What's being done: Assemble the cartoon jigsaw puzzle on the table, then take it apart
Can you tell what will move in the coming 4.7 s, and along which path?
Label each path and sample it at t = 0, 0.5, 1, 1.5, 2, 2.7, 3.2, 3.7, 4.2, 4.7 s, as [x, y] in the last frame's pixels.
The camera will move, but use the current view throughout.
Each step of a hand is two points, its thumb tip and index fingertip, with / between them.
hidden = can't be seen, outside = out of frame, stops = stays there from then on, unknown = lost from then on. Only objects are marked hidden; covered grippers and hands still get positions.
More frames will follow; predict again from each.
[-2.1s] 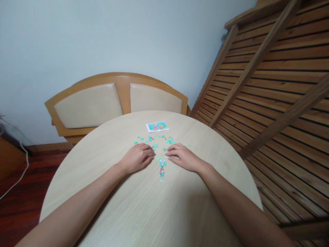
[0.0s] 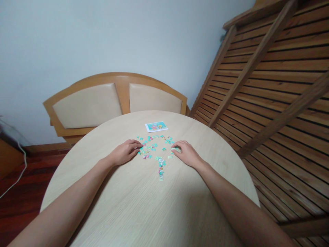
left hand: [139, 150]/[144, 148] [138, 149]/[142, 148] [135, 147]/[138, 147] [136, 149]/[139, 149] [139, 151]/[143, 148] [140, 149]/[142, 147] [151, 162]/[157, 156] [155, 170]/[162, 163] stops
right hand: [172, 150]/[171, 149] [177, 154]/[177, 155] [174, 152]/[174, 153] [176, 152]/[174, 152] [176, 152]/[175, 152] [175, 153]/[175, 153] [174, 153]/[173, 153] [174, 150]/[171, 151] [167, 151]/[164, 143] [167, 157]/[163, 151]

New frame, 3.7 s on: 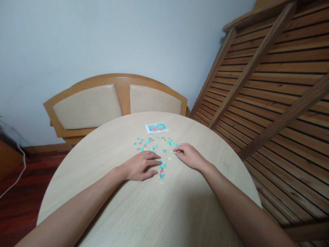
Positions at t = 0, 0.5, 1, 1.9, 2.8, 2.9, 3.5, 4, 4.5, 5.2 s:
right hand: [176, 152]/[173, 153] [168, 153]/[165, 144] [169, 159]/[164, 153] [173, 160]/[169, 158] [169, 163]/[168, 161] [169, 163]/[168, 160] [167, 161]/[166, 162] [167, 161]/[166, 162] [168, 163]/[167, 165] [181, 153]/[177, 153]

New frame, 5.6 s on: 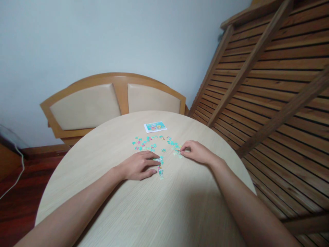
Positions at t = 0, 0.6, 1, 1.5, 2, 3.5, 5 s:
left hand: [156, 172]/[162, 166] [155, 171]/[162, 165] [155, 172]/[162, 165] [142, 154]/[145, 153] [133, 150]/[136, 149] [133, 148]/[135, 148] [135, 148]/[138, 147]
right hand: [181, 153]/[180, 153] [179, 151]/[177, 150] [177, 152]/[176, 152] [188, 146]/[184, 147] [184, 150]/[182, 150] stops

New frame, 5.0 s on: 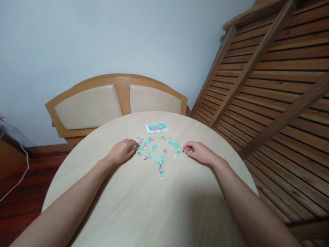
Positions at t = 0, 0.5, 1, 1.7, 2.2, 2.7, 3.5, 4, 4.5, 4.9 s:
left hand: [136, 148]/[139, 147] [144, 153]/[147, 150] [155, 167]/[162, 163] [155, 169]/[162, 165] [155, 169]/[162, 165] [155, 170]/[162, 165] [143, 154]/[147, 153] [145, 158]/[147, 156] stops
right hand: [187, 151]/[182, 151] [188, 149]/[182, 150] [184, 149]/[179, 147] [190, 149]/[185, 145] [190, 148]/[184, 146] [188, 149]/[187, 149] [186, 150]/[184, 149] [186, 150]/[184, 149] [189, 148]/[186, 149] [189, 149]/[187, 150]

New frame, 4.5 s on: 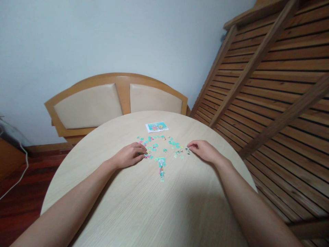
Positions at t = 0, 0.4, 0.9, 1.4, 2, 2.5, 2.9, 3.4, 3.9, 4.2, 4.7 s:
yellow and teal puzzle piece: [178, 152] [178, 152] [178, 152] [177, 151] [176, 150] [171, 152] [169, 163] [167, 166] [166, 169] stops
left hand: [146, 156]/[148, 155] [147, 156]/[149, 155] [148, 157]/[151, 156] [148, 157]/[152, 156] [155, 168]/[162, 166] [155, 169]/[162, 164] [155, 167]/[160, 164] [155, 170]/[162, 164] stops
right hand: [190, 147]/[187, 148] [190, 149]/[188, 149] [180, 152]/[178, 152] [178, 151]/[175, 149] [179, 152]/[178, 154] [172, 154]/[172, 155] [169, 162]/[171, 164] [167, 169]/[169, 163] [168, 172]/[165, 169] [169, 172]/[165, 170] [167, 175]/[165, 169]

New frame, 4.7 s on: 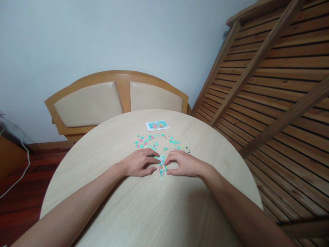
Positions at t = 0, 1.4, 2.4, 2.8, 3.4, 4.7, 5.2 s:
left hand: [155, 170]/[162, 164] [156, 170]/[162, 164] [156, 170]/[162, 164] [155, 169]/[162, 164] [152, 160]/[156, 159] [138, 153]/[139, 154] [138, 154]/[139, 156]
right hand: [167, 174]/[165, 168] [166, 177]/[164, 170] [165, 176]/[164, 170] [174, 158]/[171, 159] [184, 150]/[182, 151] [182, 151]/[179, 151] [182, 151]/[179, 151]

